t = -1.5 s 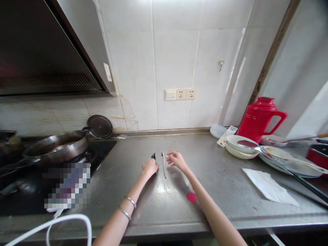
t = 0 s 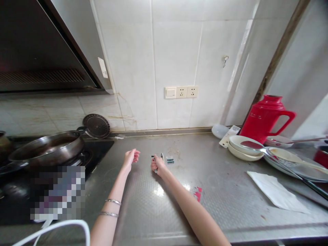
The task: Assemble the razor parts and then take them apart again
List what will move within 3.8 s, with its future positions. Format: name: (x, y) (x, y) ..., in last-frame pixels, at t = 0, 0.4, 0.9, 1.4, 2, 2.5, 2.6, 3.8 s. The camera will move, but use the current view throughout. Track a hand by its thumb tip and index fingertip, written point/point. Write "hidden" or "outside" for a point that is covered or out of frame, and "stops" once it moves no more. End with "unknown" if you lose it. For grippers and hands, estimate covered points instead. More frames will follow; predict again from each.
black and silver razor handle: (155, 165) (155, 162) (156, 159) (160, 156) (155, 156) (156, 156) (157, 157) (158, 158)
white toothbrush: (162, 156) (162, 156) (162, 156) (162, 156) (161, 161) (174, 146) (170, 149) (171, 150)
left hand: (137, 150)/(139, 153) (135, 151)/(138, 153) (139, 151)/(140, 154) (163, 156)/(164, 155) (159, 155)/(157, 156) (159, 158)/(159, 156) (160, 159)/(161, 157) (162, 159)/(161, 158)

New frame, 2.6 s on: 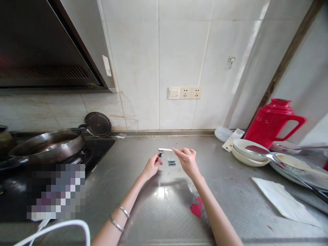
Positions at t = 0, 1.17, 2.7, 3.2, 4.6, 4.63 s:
white toothbrush: (172, 150) (174, 152) (180, 149) (173, 152) (173, 159) (172, 160)
right hand: (179, 154)/(174, 149) (179, 154)/(174, 151) (181, 152)/(178, 149) (178, 154)/(175, 151) (171, 163)/(171, 156) (171, 163)/(170, 156)

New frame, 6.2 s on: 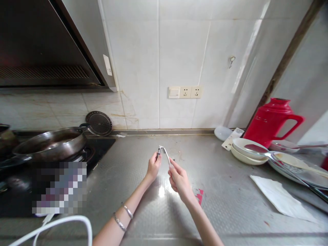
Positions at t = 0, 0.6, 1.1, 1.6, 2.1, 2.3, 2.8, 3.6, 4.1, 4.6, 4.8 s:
black and silver razor handle: (158, 154) (160, 156) (160, 156) (161, 156) (161, 158) (161, 157) (163, 159) (164, 159) (160, 156) (161, 159) (162, 160)
white toothbrush: (169, 161) (172, 159) (168, 163) (180, 145) (174, 153) (178, 153) (175, 155) (175, 157) (179, 151) (168, 170) (167, 168)
left hand: (162, 155)/(161, 160) (164, 156)/(162, 161) (164, 157)/(163, 162) (165, 156)/(166, 156) (167, 156)/(162, 164) (167, 156)/(162, 166) (171, 162)/(163, 168) (171, 163)/(162, 170) (168, 158)/(161, 166) (169, 158)/(164, 168) (170, 159)/(164, 168)
right hand: (169, 163)/(169, 157) (169, 163)/(171, 156) (166, 167)/(168, 160) (181, 146)/(179, 146) (174, 149)/(179, 160) (177, 149)/(181, 160) (175, 150)/(179, 160) (174, 151)/(176, 161) (178, 151)/(175, 157) (168, 167)/(165, 175) (167, 167)/(164, 176)

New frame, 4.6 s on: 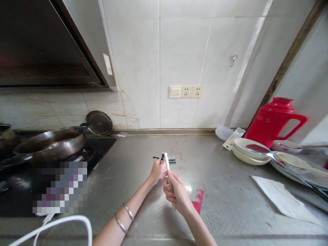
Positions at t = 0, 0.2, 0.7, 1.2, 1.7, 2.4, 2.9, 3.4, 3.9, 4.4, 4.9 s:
white toothbrush: (169, 170) (168, 168) (167, 171) (167, 168) (168, 170) (177, 163) (173, 159) (178, 155) (172, 152) (177, 150) (175, 165)
left hand: (170, 158)/(164, 168) (170, 159)/(164, 168) (170, 158)/(164, 168) (169, 158)/(164, 168) (169, 157)/(165, 168) (166, 157)/(159, 166) (168, 159)/(160, 168) (166, 155)/(160, 165) stops
right hand: (168, 168)/(165, 175) (168, 167)/(165, 176) (168, 168)/(164, 177) (168, 168)/(163, 177) (168, 168)/(165, 177) (177, 165)/(175, 169) (173, 158)/(177, 166) (177, 154)/(180, 163) (170, 151)/(176, 158) (177, 150)/(178, 153) (173, 160)/(174, 168)

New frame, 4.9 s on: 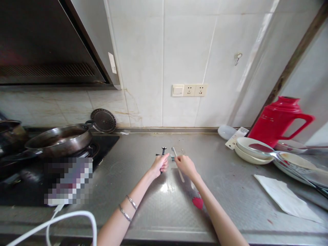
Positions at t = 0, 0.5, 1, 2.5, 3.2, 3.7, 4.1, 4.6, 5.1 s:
black and silver razor handle: (163, 155) (163, 155) (163, 155) (161, 153) (158, 153) (157, 152) (166, 151) (168, 153) (168, 154)
white toothbrush: (178, 162) (172, 171) stops
teal razor blade cartridge: (173, 158) (173, 158) (173, 158) (174, 152) (169, 154) (169, 152) (171, 146) stops
left hand: (170, 153)/(163, 161) (170, 153)/(164, 162) (170, 153)/(164, 162) (169, 153)/(167, 158) (168, 153)/(165, 154) (166, 151)/(164, 153) (167, 152)/(170, 155) (172, 156)/(171, 160) (171, 156)/(171, 160)
right hand: (176, 157)/(177, 165) (171, 163)/(173, 166) (171, 161)/(173, 165) (175, 153)/(174, 155) (171, 154)/(169, 158) (172, 153)/(169, 152) (174, 148)/(171, 146) stops

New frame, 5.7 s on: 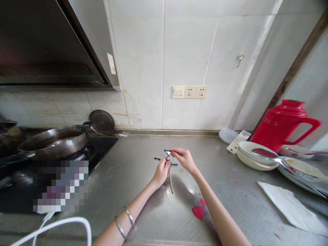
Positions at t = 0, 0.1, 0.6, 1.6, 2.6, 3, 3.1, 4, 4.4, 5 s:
black and silver razor handle: (168, 158) (168, 158) (167, 158) (165, 165) (165, 169) stops
dark razor blade cartridge: (157, 159) (157, 159) (157, 159) hidden (157, 158) (158, 159) (158, 159) (161, 156) (165, 160) hidden
teal razor blade cartridge: (168, 150) (168, 150) (167, 150) (163, 153) (163, 158) stops
left hand: (171, 161)/(170, 165) (171, 161)/(170, 165) (170, 160)/(172, 162) (163, 157)/(162, 163) (156, 160)/(157, 157) (156, 159)/(157, 159) (156, 159)/(157, 160) (159, 155)/(159, 158) (164, 159)/(165, 162) (166, 162)/(167, 163)
right hand: (173, 153)/(169, 153) (173, 153)/(169, 153) (173, 152)/(169, 150) (166, 171)/(168, 177) (172, 163)/(172, 165) (176, 166)/(173, 156) (176, 166)/(174, 156) (172, 158)/(169, 156) (169, 162)/(167, 161) (177, 165)/(175, 165)

